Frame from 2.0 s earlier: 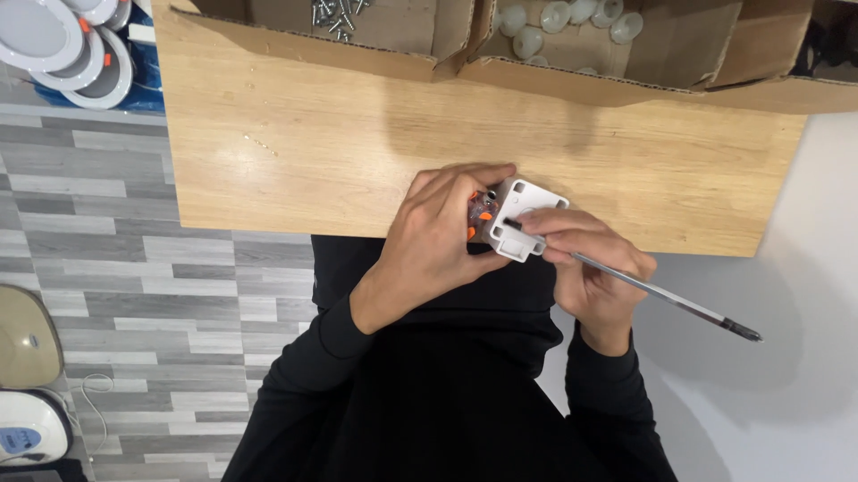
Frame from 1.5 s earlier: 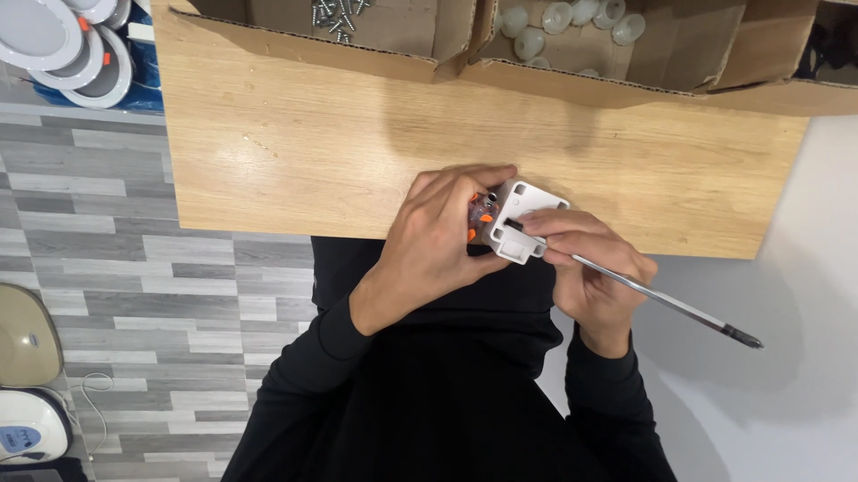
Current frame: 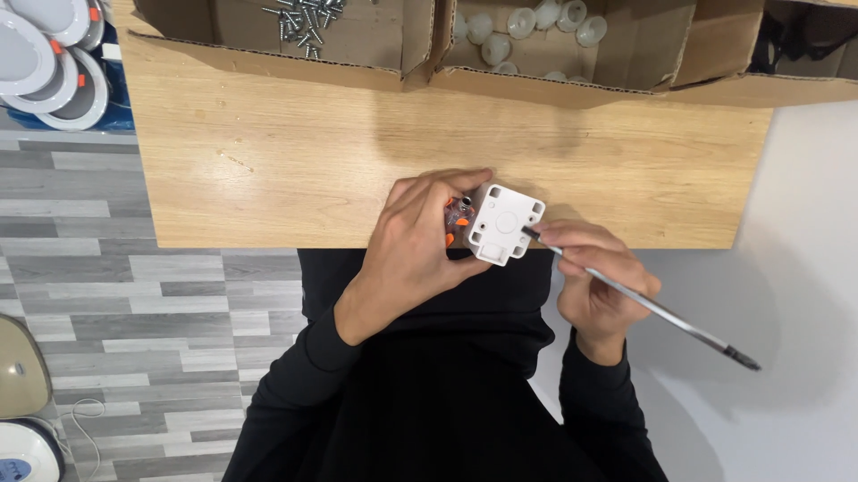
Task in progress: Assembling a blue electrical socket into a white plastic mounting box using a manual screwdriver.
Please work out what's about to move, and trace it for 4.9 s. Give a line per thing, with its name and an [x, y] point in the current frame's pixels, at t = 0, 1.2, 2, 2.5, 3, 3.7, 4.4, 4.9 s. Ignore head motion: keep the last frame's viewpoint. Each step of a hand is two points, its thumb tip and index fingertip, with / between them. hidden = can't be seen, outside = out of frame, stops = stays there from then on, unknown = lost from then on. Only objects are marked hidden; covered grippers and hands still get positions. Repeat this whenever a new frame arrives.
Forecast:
white plastic mounting box: [505, 225] [505, 226] [563, 237] outside hidden hidden hidden hidden
orange screwdriver handle: [459, 220] [455, 207] [412, 260] [406, 292] [401, 276] [402, 303] [405, 328] [404, 348]
metal screwdriver shaft: [641, 299] [671, 289] [619, 188] [742, 109] outside [565, 303] [510, 338] [515, 340]
left hand: [500, 245]/[468, 210] [501, 254]/[469, 206] [501, 343]/[443, 327] [456, 366]/[429, 346] [404, 349]/[413, 338] [414, 384]/[419, 362] [418, 423]/[425, 400] [412, 423]/[436, 429]
right hand: [561, 262]/[563, 254] [604, 268]/[596, 258] [557, 258]/[603, 200] outside outside [555, 369]/[533, 347] [502, 408]/[470, 396] [482, 417]/[457, 396]

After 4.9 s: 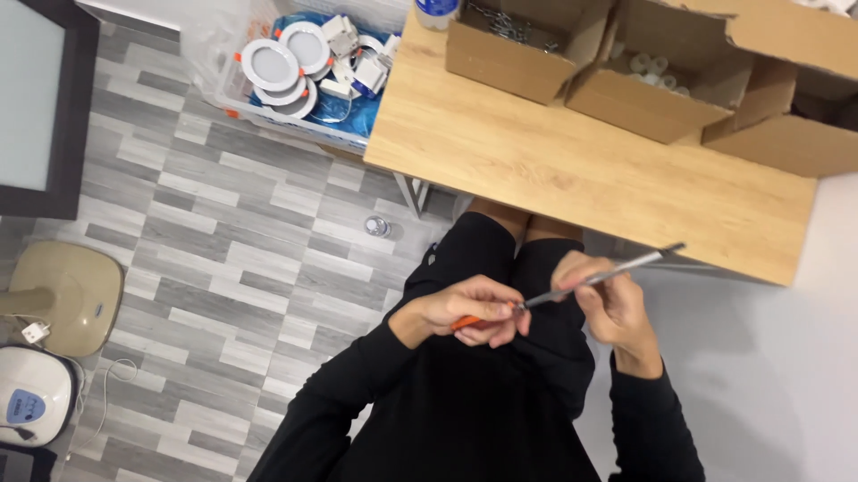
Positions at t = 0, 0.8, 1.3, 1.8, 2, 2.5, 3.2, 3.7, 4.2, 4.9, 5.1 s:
orange screwdriver handle: [480, 319] [525, 193] [493, 141] [543, 109] stops
metal screwdriver shaft: [602, 276] [622, 220] [586, 182] [597, 161] stops
white box with blue socket: [341, 33] [341, 33] [341, 33] [349, 32] [355, 30] [369, 26] [458, 128] [577, 212] [577, 205] [587, 198] [584, 200]
left hand: [511, 313]/[527, 328] [531, 201]/[538, 187] [495, 159]/[497, 132] [353, 18]/outside [355, 50]/[351, 18] [363, 25]/[360, 0] [464, 131]/[465, 80] [598, 220]/[617, 187] [600, 183]/[624, 177] [606, 174]/[619, 177] [607, 182]/[614, 172]
right hand: [581, 291]/[558, 285] [614, 221]/[614, 212] [610, 182]/[617, 177] [635, 200]/[643, 200] [637, 202]/[645, 204] [629, 181]/[636, 175] [649, 164]/[655, 157] [574, 237]/[614, 177] [590, 209]/[622, 164] [587, 203]/[622, 163] [589, 201]/[624, 162]

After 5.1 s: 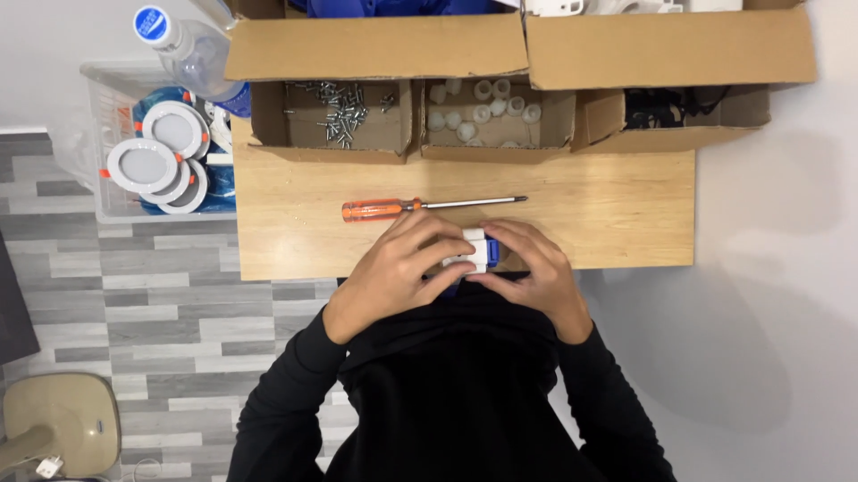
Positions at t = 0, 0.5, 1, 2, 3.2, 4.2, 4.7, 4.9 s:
orange screwdriver handle: [379, 210] [379, 210] [379, 210] [379, 210] hidden [396, 213] [427, 299] [518, 317]
metal screwdriver shaft: [475, 202] [475, 202] [475, 202] [475, 202] [475, 202] [475, 196] [384, 358] [392, 334]
left hand: [469, 261]/[472, 250] [460, 255]/[479, 252] [463, 256]/[482, 257] [469, 252]/[471, 247] [471, 113]/[467, 123] [421, 217]/[426, 203] [438, 318]/[424, 301] [502, 339]/[485, 319]
right hand: [468, 268]/[486, 225] [464, 265]/[485, 221] [466, 263]/[487, 219] [463, 263]/[487, 221] [465, 270]/[490, 225] [468, 269]/[490, 220] [521, 317]/[527, 272] [508, 348]/[513, 293]

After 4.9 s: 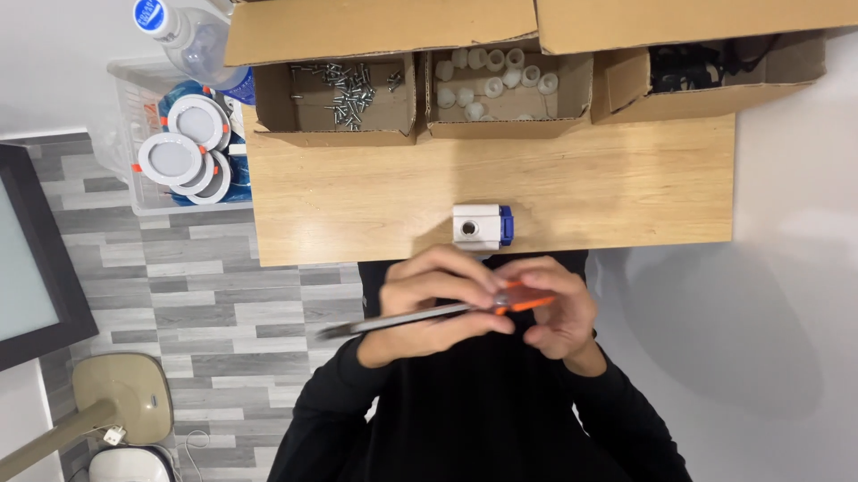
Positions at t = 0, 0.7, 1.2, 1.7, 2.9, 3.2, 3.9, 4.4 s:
orange screwdriver handle: [526, 300] [701, 260] [656, 252] [646, 250] [638, 244] [637, 238] [632, 244] [640, 240]
metal screwdriver shaft: [402, 319] [601, 242] [551, 239] [542, 240] stops
white box with blue socket: [481, 228] [472, 220] [452, 209] stops
left hand: [508, 322]/[490, 302] [494, 241]/[479, 206] [475, 228]/[455, 194] stops
right hand: [521, 332]/[526, 275] [735, 270]/[726, 256] [681, 257]/[678, 246] [669, 256]/[669, 244] [638, 254]/[641, 236] [646, 253]/[643, 233] [652, 239]/[634, 224] [639, 255]/[653, 240]

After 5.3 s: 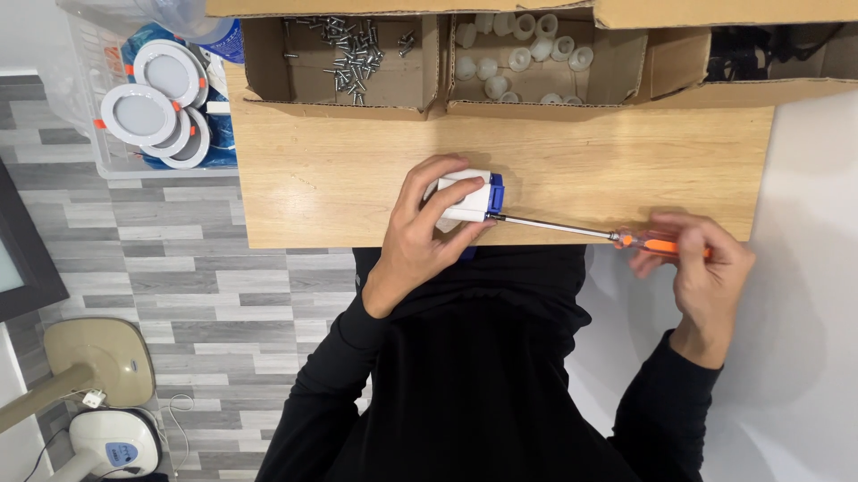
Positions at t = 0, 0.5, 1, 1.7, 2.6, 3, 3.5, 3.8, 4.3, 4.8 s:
orange screwdriver handle: [664, 245] [672, 239] [670, 247] [670, 247] [674, 250] [672, 249] [686, 258] [689, 263] [696, 267] [723, 256]
metal screwdriver shaft: [551, 226] [556, 224] [556, 228] [556, 227] [556, 227] [557, 227] [568, 230] [572, 241] [578, 242] [596, 243]
left hand: [495, 218]/[478, 180] [496, 217]/[478, 181] [495, 217]/[478, 180] [496, 217]/[478, 179] [496, 217]/[479, 179] [496, 216]/[479, 180] [506, 228]/[485, 187] [508, 244]/[507, 234] [411, 124]/[405, 121] [504, 216]/[487, 177]
right hand: [684, 230]/[657, 222] [665, 251]/[676, 231] [658, 253]/[671, 241] [665, 251]/[673, 239] [660, 261]/[683, 246] [669, 243]/[668, 236] [672, 272]/[696, 270] [675, 277]/[703, 277] [690, 281]/[720, 283] [753, 260]/[741, 249]

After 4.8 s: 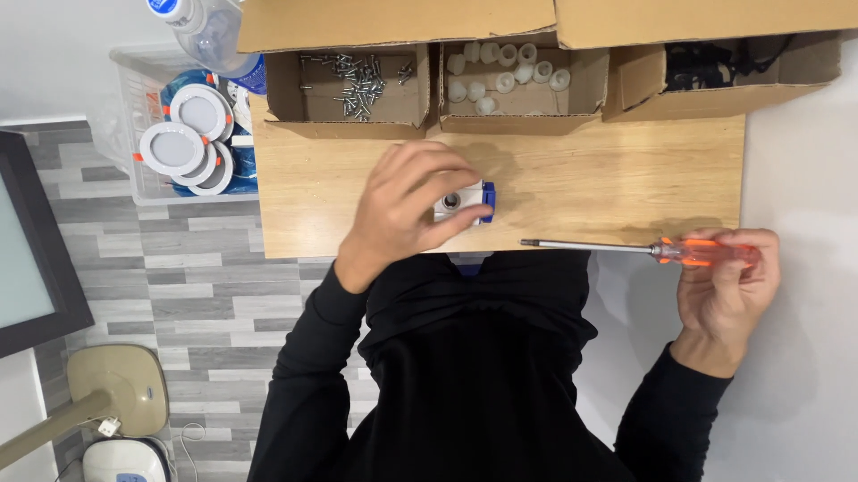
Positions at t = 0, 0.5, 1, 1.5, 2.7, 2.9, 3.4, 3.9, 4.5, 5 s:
orange screwdriver handle: [706, 252] [698, 243] [682, 238] [668, 240] [651, 247] [655, 241] [653, 244] stops
metal screwdriver shaft: [587, 246] [578, 236] [565, 228] [552, 231] [546, 236] stops
left hand: [491, 212]/[474, 177] [502, 228]/[481, 180] [493, 224]/[485, 202] [499, 235]/[487, 204] stops
right hand: [733, 253]/[724, 245] [728, 242]/[716, 235] [706, 235]/[701, 230] [682, 235]/[683, 229] [650, 243]/[646, 236] [650, 252]/[659, 239] [651, 248]/[654, 239] [650, 243]/[649, 237] [652, 242]/[650, 235] [657, 231]/[645, 236]

